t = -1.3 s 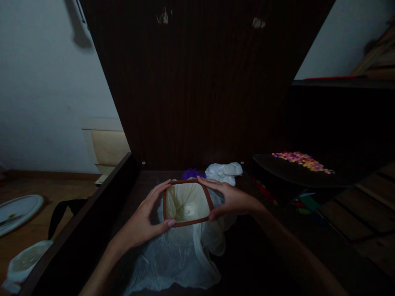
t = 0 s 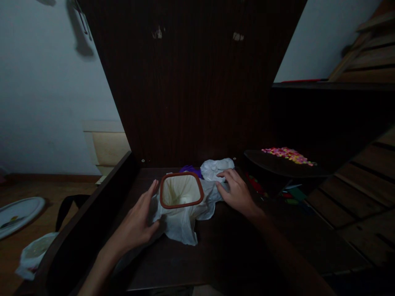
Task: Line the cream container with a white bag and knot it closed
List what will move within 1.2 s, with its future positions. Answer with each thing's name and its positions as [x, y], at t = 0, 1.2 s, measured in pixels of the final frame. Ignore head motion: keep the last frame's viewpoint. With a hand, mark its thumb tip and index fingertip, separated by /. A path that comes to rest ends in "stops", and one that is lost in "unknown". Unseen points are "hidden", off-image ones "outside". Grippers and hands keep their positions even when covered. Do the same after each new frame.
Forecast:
left hand: [160, 216]/[156, 182] [164, 218]/[159, 193]
right hand: [216, 183]/[215, 181] [205, 210]/[205, 188]

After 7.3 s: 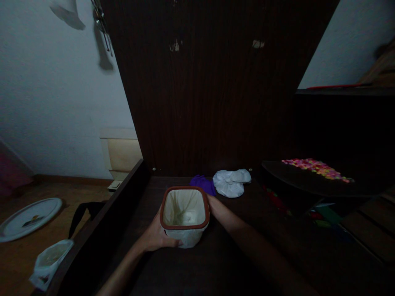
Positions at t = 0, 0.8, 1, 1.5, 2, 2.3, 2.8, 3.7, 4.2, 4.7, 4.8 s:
cream container: [185, 220] [176, 203] [172, 191] [173, 179] stops
brown plastic rim: [185, 207] [175, 192] [171, 181] [172, 169] stops
translucent white plastic bag: [185, 223] [176, 206] [172, 195] [174, 182] [171, 179] stops
left hand: [181, 244]/[180, 208] [175, 222]/[173, 195] [174, 207]/[168, 182] [175, 191]/[168, 171] [173, 187]/[166, 171] [172, 186]/[155, 167] [169, 194]/[152, 172] [196, 233]/[199, 213] [197, 233]/[199, 214] unknown

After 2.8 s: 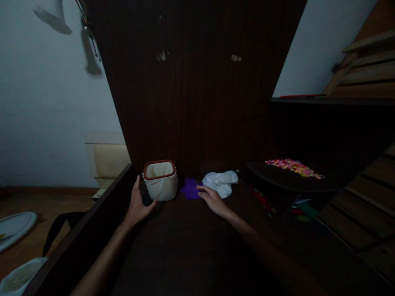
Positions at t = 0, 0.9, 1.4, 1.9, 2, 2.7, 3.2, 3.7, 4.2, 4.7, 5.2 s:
left hand: [158, 198]/[140, 176] [185, 236]/[189, 216] [186, 237]/[189, 217] unknown
right hand: [198, 193]/[193, 188] [201, 229]/[197, 213] stops

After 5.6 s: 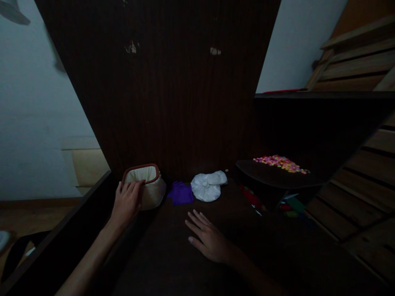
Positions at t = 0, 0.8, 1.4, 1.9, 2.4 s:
cream container: [144, 187] [161, 201] [191, 222] [191, 224] [194, 224]
brown plastic rim: [141, 175] [159, 188] [191, 211] [191, 212] [191, 207]
translucent white plastic bag: [147, 190] [163, 204] [192, 219] [192, 222] [198, 224]
left hand: [138, 194]/[144, 182] [150, 207]/[163, 201] [180, 241]/[197, 231] [192, 239]/[201, 234] [191, 229]/[199, 226]
right hand: [189, 240]/[184, 222] [189, 241]/[189, 212] [192, 251]/[193, 209] unknown

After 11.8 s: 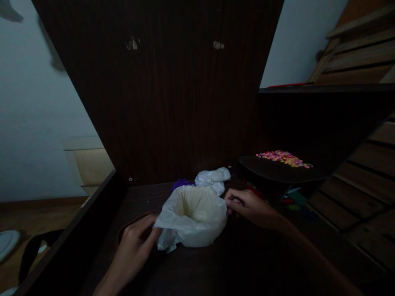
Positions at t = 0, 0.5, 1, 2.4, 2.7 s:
translucent white plastic bag: [193, 219] [195, 208] [185, 192] [198, 187] [167, 176]
left hand: [163, 223]/[167, 225] [179, 213]/[177, 187] [173, 194]/[181, 193] [198, 208]/[188, 185] [157, 179]/[165, 169]
right hand: [224, 202]/[226, 209] [212, 184]/[210, 189] [201, 203]/[198, 173] unknown

